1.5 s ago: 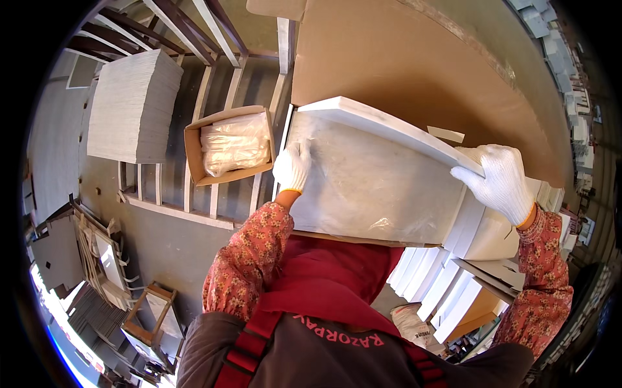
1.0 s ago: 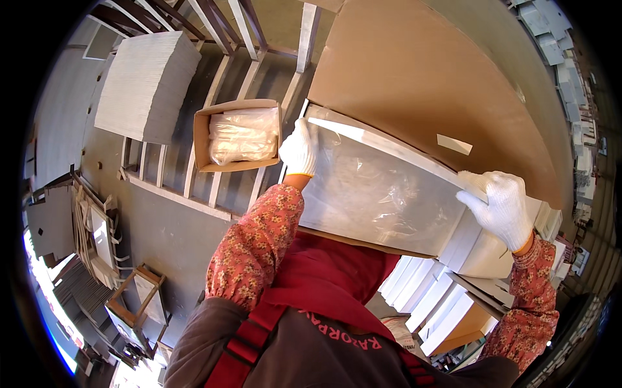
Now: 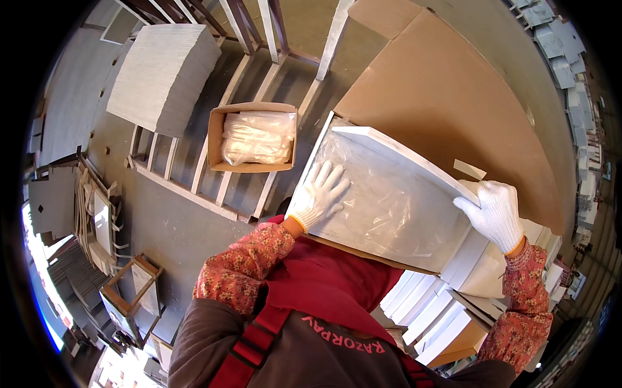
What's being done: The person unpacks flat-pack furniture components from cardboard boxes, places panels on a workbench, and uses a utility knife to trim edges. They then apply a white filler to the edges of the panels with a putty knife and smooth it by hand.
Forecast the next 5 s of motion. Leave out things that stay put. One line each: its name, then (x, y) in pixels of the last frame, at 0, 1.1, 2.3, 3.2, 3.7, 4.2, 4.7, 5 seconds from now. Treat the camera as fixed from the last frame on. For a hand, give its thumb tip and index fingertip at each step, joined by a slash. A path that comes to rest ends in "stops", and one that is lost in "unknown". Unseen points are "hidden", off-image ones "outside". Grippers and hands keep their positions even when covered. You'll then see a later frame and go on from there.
white marble tile: (408, 158) (406, 162) (491, 229) (495, 225) (493, 225) (488, 217) (477, 213) (472, 212)
clear plastic film: (384, 206) (422, 225) (414, 199) (426, 196) (430, 199) (436, 209) (422, 217) (431, 223)
left hand: (341, 206)/(346, 180) (456, 186)/(492, 170) (495, 231)/(496, 217) (511, 220)/(513, 205) (507, 222)/(509, 207) (500, 217)/(502, 201) (500, 215)/(503, 199) (496, 223)/(502, 209)
right hand: (462, 203)/(465, 187) (468, 196)/(466, 178) (447, 204)/(447, 209) (460, 199)/(460, 200) (465, 200)/(464, 203) (462, 203)/(469, 205) (423, 256)/(422, 255) (404, 208)/(424, 196)

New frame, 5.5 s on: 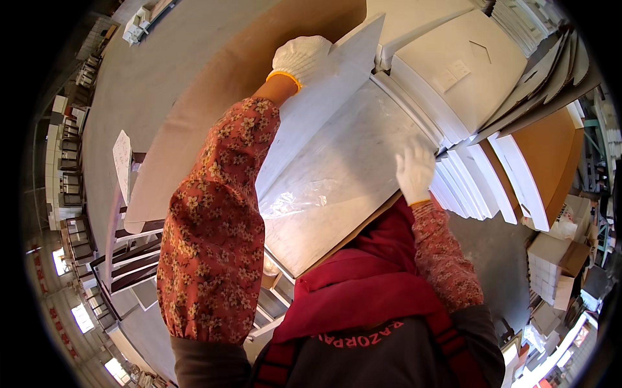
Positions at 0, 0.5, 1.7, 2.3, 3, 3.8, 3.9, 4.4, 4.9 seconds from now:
white marble tile: (311, 112) (312, 112) (305, 106) (321, 109) (337, 114) (373, 126) (371, 126) (369, 150) (354, 175)
clear plastic film: (335, 170) (344, 169) (335, 167) (334, 164) (337, 169) (347, 185) (342, 192) (360, 204) (355, 209)
left hand: (337, 68)/(326, 57) (338, 46)/(328, 50) (320, 70)/(305, 61) (333, 79)/(323, 67) (350, 90)/(345, 74) (357, 153)/(370, 125) (359, 159)/(366, 135) (372, 176)/(382, 150) (377, 183)/(385, 155)
right hand: (398, 155)/(405, 145) (305, 233)/(299, 227) (392, 122)/(397, 123) (401, 116)/(402, 117) (407, 123)/(402, 116) (324, 165)/(323, 158) (327, 182)/(324, 177) (304, 237)/(307, 235) (294, 258)/(295, 252)

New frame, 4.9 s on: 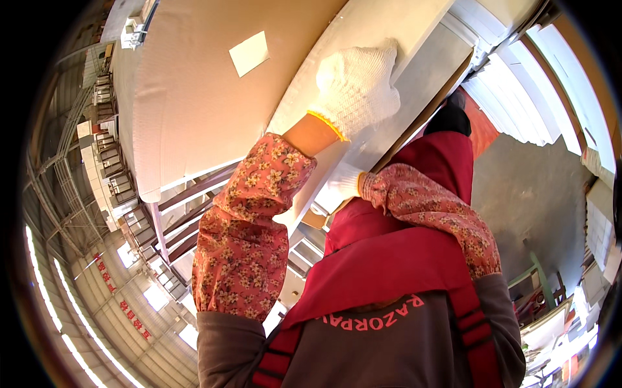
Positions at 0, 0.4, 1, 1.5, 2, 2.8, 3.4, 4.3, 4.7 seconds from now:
white marble tile: (355, 82) (352, 84) (346, 80) (347, 78) (364, 93) (366, 97) (353, 96) stops
left hand: (383, 86)/(388, 51) (385, 87)/(389, 52) (386, 100)/(393, 61) (392, 110)/(396, 73) (427, 110)/(424, 90) (429, 109)/(424, 85) (300, 148)/(274, 139) (333, 188)/(314, 191) (351, 202)/(317, 191)
right hand: (326, 195)/(328, 188) (325, 200)/(328, 194) (411, 79)/(417, 61) (425, 61)/(428, 44) (456, 69)/(469, 50) (462, 65)/(471, 49) (494, 68)/(493, 56) (423, 88)/(433, 78) (167, 40)/(133, 21)

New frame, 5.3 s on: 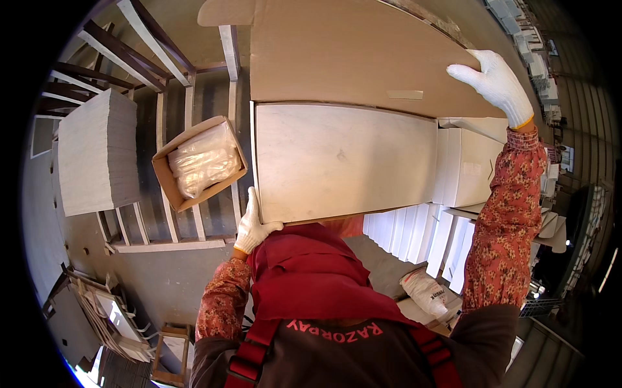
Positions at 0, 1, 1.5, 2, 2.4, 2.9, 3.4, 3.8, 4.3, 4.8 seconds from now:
white cardboard box with diamond cutout: (345, 145) (335, 137) (341, 129) (348, 133) (332, 151) (334, 152) (337, 157) (334, 156) (331, 153) (335, 148)
left hand: (282, 226)/(248, 188) (355, 205)/(365, 187) (356, 218)/(353, 184) (351, 216)/(360, 185) (309, 219)/(305, 213) (335, 225)/(327, 202) (338, 231)/(330, 205) (338, 229)/(344, 196) (333, 206)/(345, 190) (255, 213)/(226, 211)
right hand: (449, 67)/(455, 67) (404, 192)/(398, 191) (398, 177)/(401, 170) (481, 73)/(501, 49) (421, 211)/(415, 204) (371, 132)/(378, 118) (358, 109)/(367, 102) (381, 213)/(386, 188) (376, 207)/(383, 190) (428, 191)/(432, 188)

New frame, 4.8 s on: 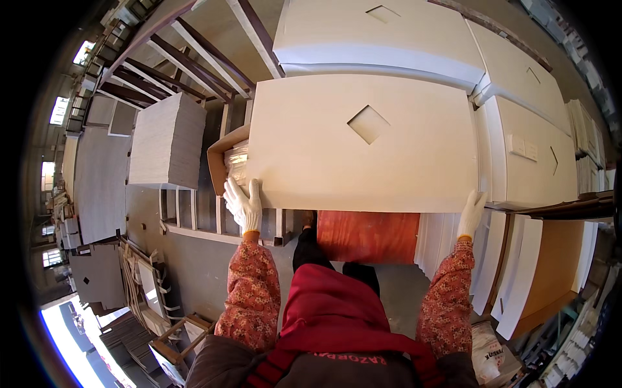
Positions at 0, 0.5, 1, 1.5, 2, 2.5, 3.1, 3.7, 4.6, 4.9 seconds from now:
white cardboard box with diamond cutout: (364, 144) (365, 138) (368, 138) (363, 142) (360, 143) (366, 157) (365, 160) (374, 162) (389, 134) (389, 134)
white cardboard box with diamond cutout: (544, 272) (544, 272) (544, 272) (544, 272) (544, 272) (544, 272) (544, 272) (544, 272) (548, 279) (569, 286)
left hand: (256, 183)/(233, 177) (252, 180)/(257, 192) (251, 180)/(259, 184) (237, 191)/(253, 172) (235, 181)/(250, 170) (251, 126)/(268, 133) (251, 105)/(264, 117) (258, 90)/(265, 106) (278, 88)/(284, 99) (275, 91)/(275, 96)
right hand: (473, 189)/(483, 189) (474, 180)/(468, 185) (478, 187)/(470, 188) (483, 194)/(477, 189) (481, 194)/(474, 190) (335, 198)/(347, 194) (323, 198)/(334, 191) (324, 198)/(331, 196) (519, 247)/(529, 252) (562, 259)/(565, 270)

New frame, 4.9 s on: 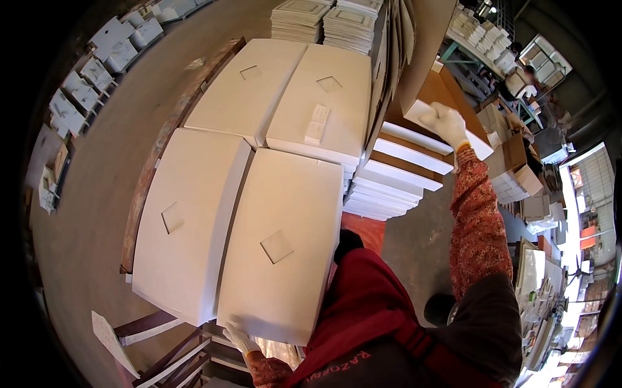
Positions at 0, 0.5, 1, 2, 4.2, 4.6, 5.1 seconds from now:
white cardboard box with diamond cutout: (447, 109) (530, 214) (292, 298) (263, 286) (210, 264) stops
left hand: (225, 323)/(226, 321) (227, 315)/(211, 307) (263, 340)/(230, 321) (266, 328)/(247, 327) unknown
right hand: (424, 116)/(432, 110) (533, 224)/(528, 181) (217, 314)/(221, 298) (322, 307)/(318, 293) unknown

